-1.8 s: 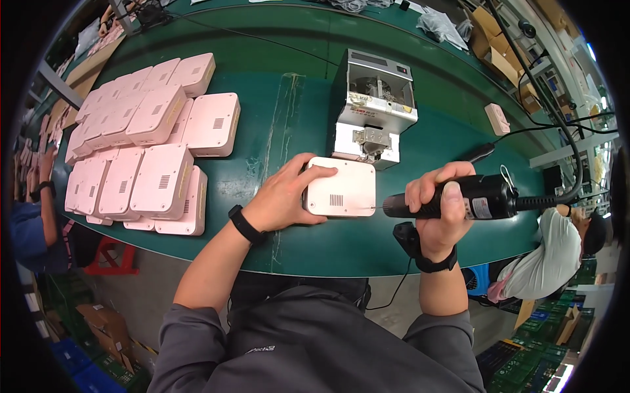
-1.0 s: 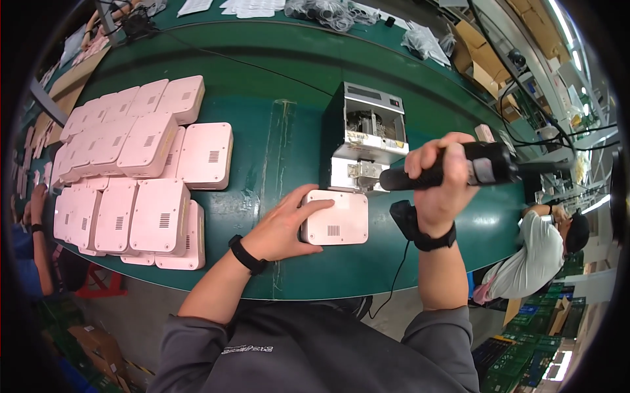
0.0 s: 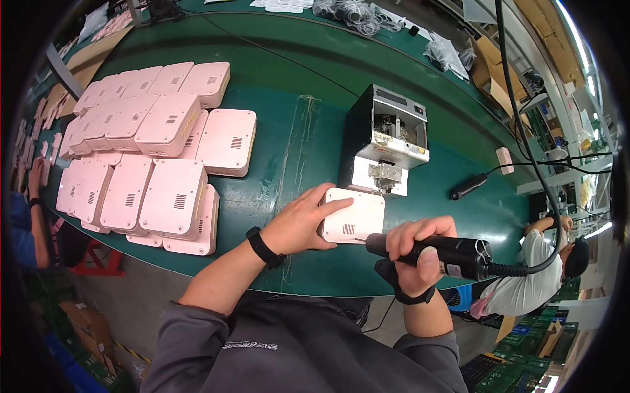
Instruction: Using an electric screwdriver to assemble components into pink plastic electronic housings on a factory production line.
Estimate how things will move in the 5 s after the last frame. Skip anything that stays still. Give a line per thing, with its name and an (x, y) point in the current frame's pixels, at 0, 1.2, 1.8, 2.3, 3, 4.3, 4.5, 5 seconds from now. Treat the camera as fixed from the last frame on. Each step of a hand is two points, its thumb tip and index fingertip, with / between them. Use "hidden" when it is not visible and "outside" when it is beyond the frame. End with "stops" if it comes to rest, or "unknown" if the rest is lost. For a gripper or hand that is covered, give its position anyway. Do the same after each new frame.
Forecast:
black electric screwdriver: (433, 253) (409, 259) (404, 254) (476, 252) (469, 256) (488, 193) (467, 164) (459, 189)
pink plastic housing: (352, 216) (347, 220) (346, 215) (303, 224) (359, 84) stops
pink plastic housing: (173, 196) (173, 196) (173, 196) (173, 196) (173, 196) (352, 230) (349, 222) (347, 219)
left hand: (331, 244)/(352, 202) (331, 248)/(349, 206) (330, 244)/(349, 202) (270, 229)/(292, 234) (237, 249)/(199, 208) (336, 261)/(358, 207) (332, 252)/(350, 199) (331, 247)/(346, 194)
right hand: (427, 250)/(424, 229) (397, 275)/(400, 232) (394, 272)/(395, 230) (482, 242)/(479, 233) (475, 241)/(474, 237) (492, 177)/(486, 167) (471, 145)/(463, 138) (457, 173)/(450, 168)

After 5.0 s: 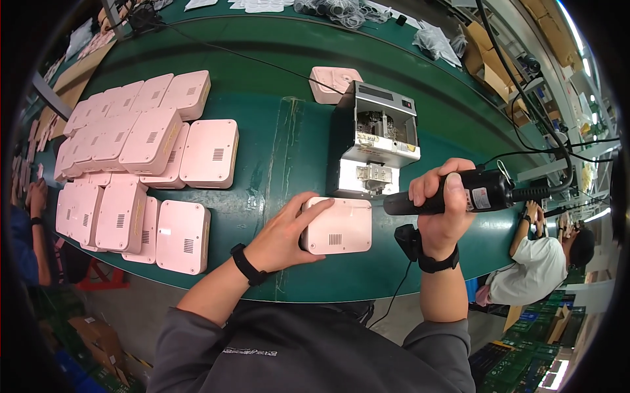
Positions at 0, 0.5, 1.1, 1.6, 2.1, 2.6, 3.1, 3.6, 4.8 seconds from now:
black electric screwdriver: (453, 195) (447, 186) (466, 183) (450, 186) (464, 175) (430, 199) (418, 197) (455, 174) (450, 244)
pink plastic housing: (338, 225) (338, 221) (360, 228) (360, 228) (359, 229) (357, 229) (358, 230) (337, 224) hidden
left hand: (321, 256)/(332, 201) (321, 253)/(339, 210) (342, 258)/(364, 216) unknown
right hand: (450, 178)/(442, 171) (443, 169)/(437, 166) (464, 162)/(455, 155) (451, 171)/(443, 167) (475, 154)/(462, 146) (419, 190)/(414, 173) (411, 186)/(406, 173) (457, 152)/(446, 146) (459, 242)/(448, 220)

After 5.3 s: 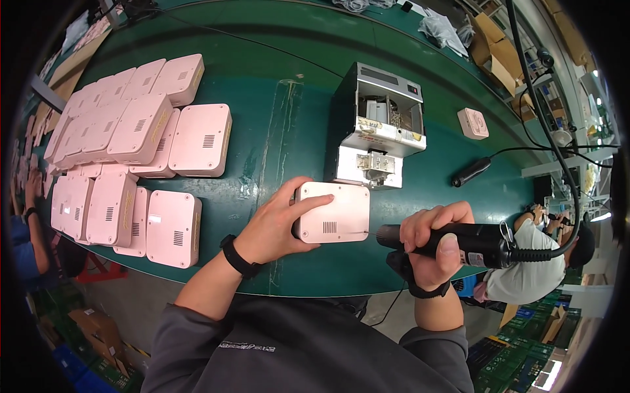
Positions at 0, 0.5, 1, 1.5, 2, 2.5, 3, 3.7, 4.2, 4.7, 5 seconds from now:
black electric screwdriver: (448, 242) (472, 169) (434, 270) (420, 270) (469, 183) (363, 305) (333, 306) (476, 275) (467, 281) (474, 276) (476, 257)
pink plastic housing: (333, 211) (331, 222) (322, 220) (325, 218) (316, 223) (308, 228) (308, 229) (280, 253) (274, 174) (336, 53) (336, 53)
pink plastic housing: (173, 229) (173, 229) (173, 229) (173, 229) (173, 229) (173, 229) (173, 229) (173, 229) (173, 229) (175, 225) (201, 224)
right hand: (447, 239)/(439, 220) (484, 148)/(472, 136) (442, 282)/(432, 240) (415, 281)/(414, 243) (484, 163)/(467, 151) (357, 343)/(369, 271) (316, 342)/(346, 274) (485, 264)/(483, 253) (460, 271)/(468, 263) (474, 265)/(477, 257) (475, 243)/(478, 237)

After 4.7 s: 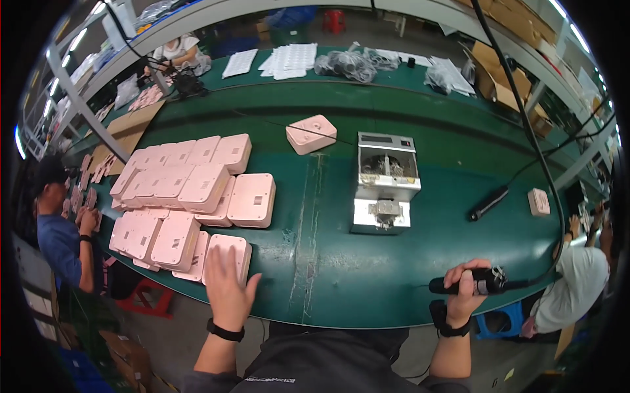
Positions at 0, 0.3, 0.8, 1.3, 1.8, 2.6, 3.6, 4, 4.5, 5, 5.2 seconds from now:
black electric screwdriver: (469, 282) (466, 264) (449, 252) (419, 174) (422, 210) (414, 205) (401, 252) (382, 260) (376, 263) (423, 225) (414, 220)
pink plastic housing: (227, 259) (248, 260) (362, 265) (355, 256) (352, 257) hidden (347, 253) (341, 252) (341, 252) (348, 254) (351, 255)
left hand: (257, 277)/(238, 247) (263, 287)/(255, 256) (339, 287)/(360, 252) (333, 280)/(346, 239) (333, 280)/(344, 241) unknown
right hand: (465, 271)/(469, 264) (460, 251)/(465, 246) (440, 242)/(444, 237) (410, 153)/(410, 155) (418, 193)/(417, 188) (404, 194)/(406, 188) (430, 253)/(416, 233) (404, 279)/(401, 244) (385, 270)/(389, 249) (423, 216)/(423, 204) (415, 209)/(415, 202)

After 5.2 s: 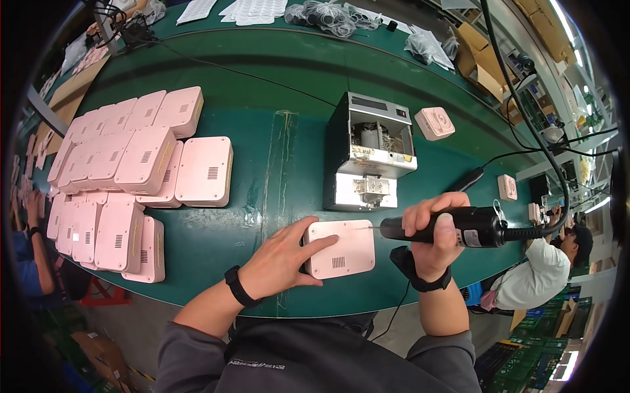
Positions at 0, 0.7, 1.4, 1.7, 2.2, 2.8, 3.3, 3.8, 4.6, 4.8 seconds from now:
black electric screwdriver: (445, 227) (474, 200) (458, 205) (445, 200) (440, 203) (437, 210) (407, 210) (465, 192) (439, 254) (437, 251)
pink plastic housing: (340, 249) (353, 248) (357, 244) (359, 244) (356, 245) (354, 245) (353, 244) (328, 239) stops
left hand: (318, 282)/(336, 238) (329, 276)/(351, 236) (334, 273)/(354, 232) (334, 272)/(355, 232) (334, 273)/(353, 233) (333, 274)/(353, 235) (333, 272)/(351, 234) (311, 269)/(327, 231) (308, 268)/(324, 229) (307, 265)/(324, 227)
right hand: (451, 216)/(444, 203) (474, 178)/(465, 168) (457, 189)/(445, 179) (444, 184)/(435, 176) (434, 186)/(427, 180) (436, 193)/(425, 178) (389, 204)/(389, 187) (470, 168)/(459, 159) (440, 249)/(432, 233) (438, 247)/(431, 231)

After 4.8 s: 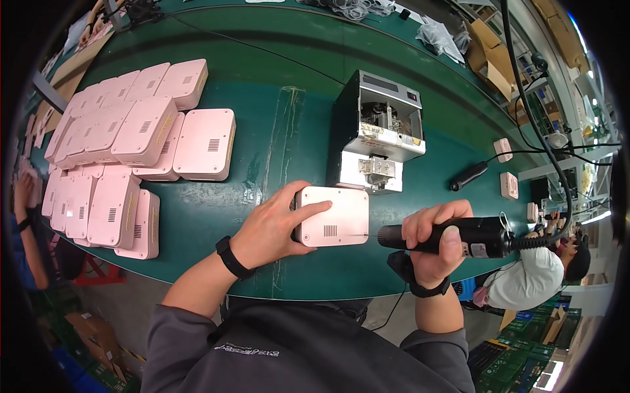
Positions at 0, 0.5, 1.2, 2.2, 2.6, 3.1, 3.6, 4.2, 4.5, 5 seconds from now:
black electric screwdriver: (448, 237) (481, 184) (424, 272) (455, 190) (376, 306) (340, 307) (324, 291) (481, 267) (468, 255) (464, 252)
pink plastic housing: (333, 216) (335, 222) (327, 222) (326, 229) (319, 228) (311, 230) (312, 229) (291, 265) (290, 212) (295, 59)
left hand: (308, 247)/(329, 206) (309, 251)/(329, 210) (309, 250)/(327, 210) (311, 255)/(333, 212) (309, 253)/(329, 211) (309, 252)/(327, 215) (305, 254)/(328, 215) (281, 282)/(284, 235) (262, 212)/(283, 210) (315, 130)/(302, 112)
right hand: (450, 232)/(441, 216) (490, 162)/(479, 151) (422, 287)/(421, 243) (467, 169)/(453, 159) (370, 340)/(381, 267) (333, 355)/(356, 277) (308, 323)/(334, 265) (497, 262)/(491, 234) (471, 238)/(472, 229) (470, 237)/(468, 231)

